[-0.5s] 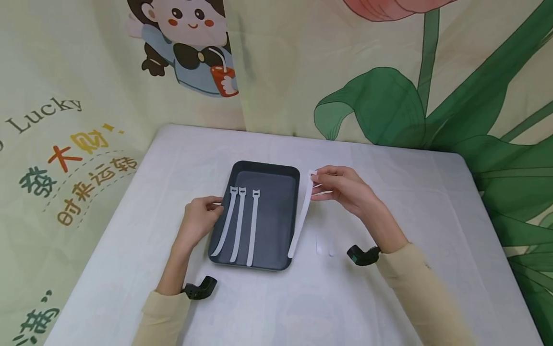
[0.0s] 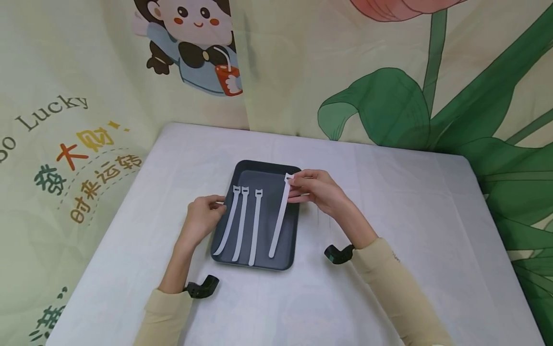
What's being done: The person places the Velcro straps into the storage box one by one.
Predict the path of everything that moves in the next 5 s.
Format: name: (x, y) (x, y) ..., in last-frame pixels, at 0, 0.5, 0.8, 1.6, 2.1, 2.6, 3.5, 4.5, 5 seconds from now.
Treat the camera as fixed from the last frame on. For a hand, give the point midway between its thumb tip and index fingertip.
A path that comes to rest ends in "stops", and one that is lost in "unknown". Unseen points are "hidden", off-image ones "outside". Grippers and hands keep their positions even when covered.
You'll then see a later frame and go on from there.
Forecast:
white Velcro strap: (281, 215) (268, 221) (266, 224) stops
right hand: (276, 182) (261, 187) (258, 190) (256, 196) (257, 196) (258, 194) (277, 190) (305, 193) (318, 188)

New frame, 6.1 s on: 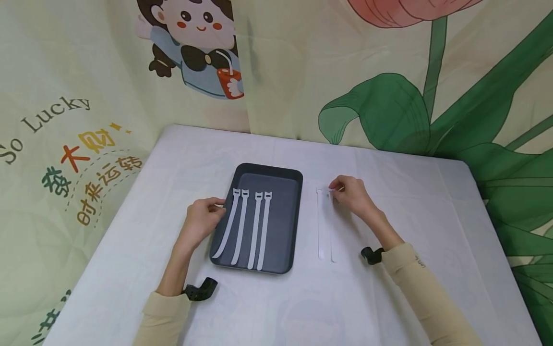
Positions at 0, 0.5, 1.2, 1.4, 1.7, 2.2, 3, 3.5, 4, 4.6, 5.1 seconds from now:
white Velcro strap: (332, 226) (331, 226) (330, 223) (326, 223) (319, 229) (286, 224) (273, 226) (274, 230) stops
right hand: (317, 190) (311, 192) (310, 190) (306, 191) (297, 192) (269, 183) (261, 188) (259, 194) (259, 194) (260, 194) (265, 190)

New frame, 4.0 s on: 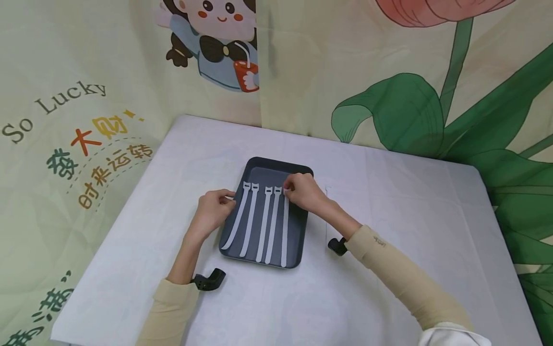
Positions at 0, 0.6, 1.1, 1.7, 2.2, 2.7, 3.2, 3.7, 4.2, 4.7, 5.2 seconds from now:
white Velcro strap: (328, 230) (328, 230) (328, 230) (328, 230) (328, 230) (328, 230) (328, 230) (331, 222) (337, 227) (347, 231) (367, 232)
right hand: (270, 189) (271, 189) (277, 185) (295, 190) (308, 192) (316, 187) (315, 185) (314, 189) (318, 190) (320, 194) (318, 189)

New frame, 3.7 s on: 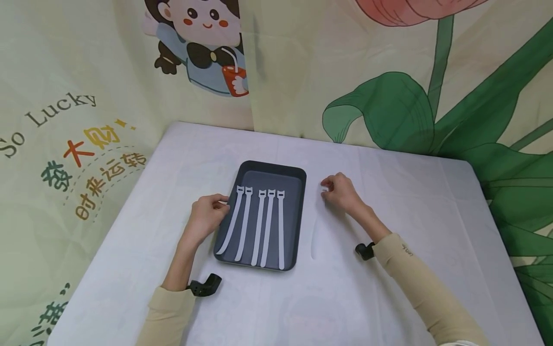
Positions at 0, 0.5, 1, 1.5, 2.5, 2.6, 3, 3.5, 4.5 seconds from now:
white Velcro strap: (317, 223) (321, 227) (322, 230) (330, 227) (327, 211) (327, 210) (320, 212) (301, 206) (303, 215)
right hand: (308, 189) (311, 190) (313, 195) (311, 190) (303, 181) (302, 179) (291, 177) (278, 175) (279, 184)

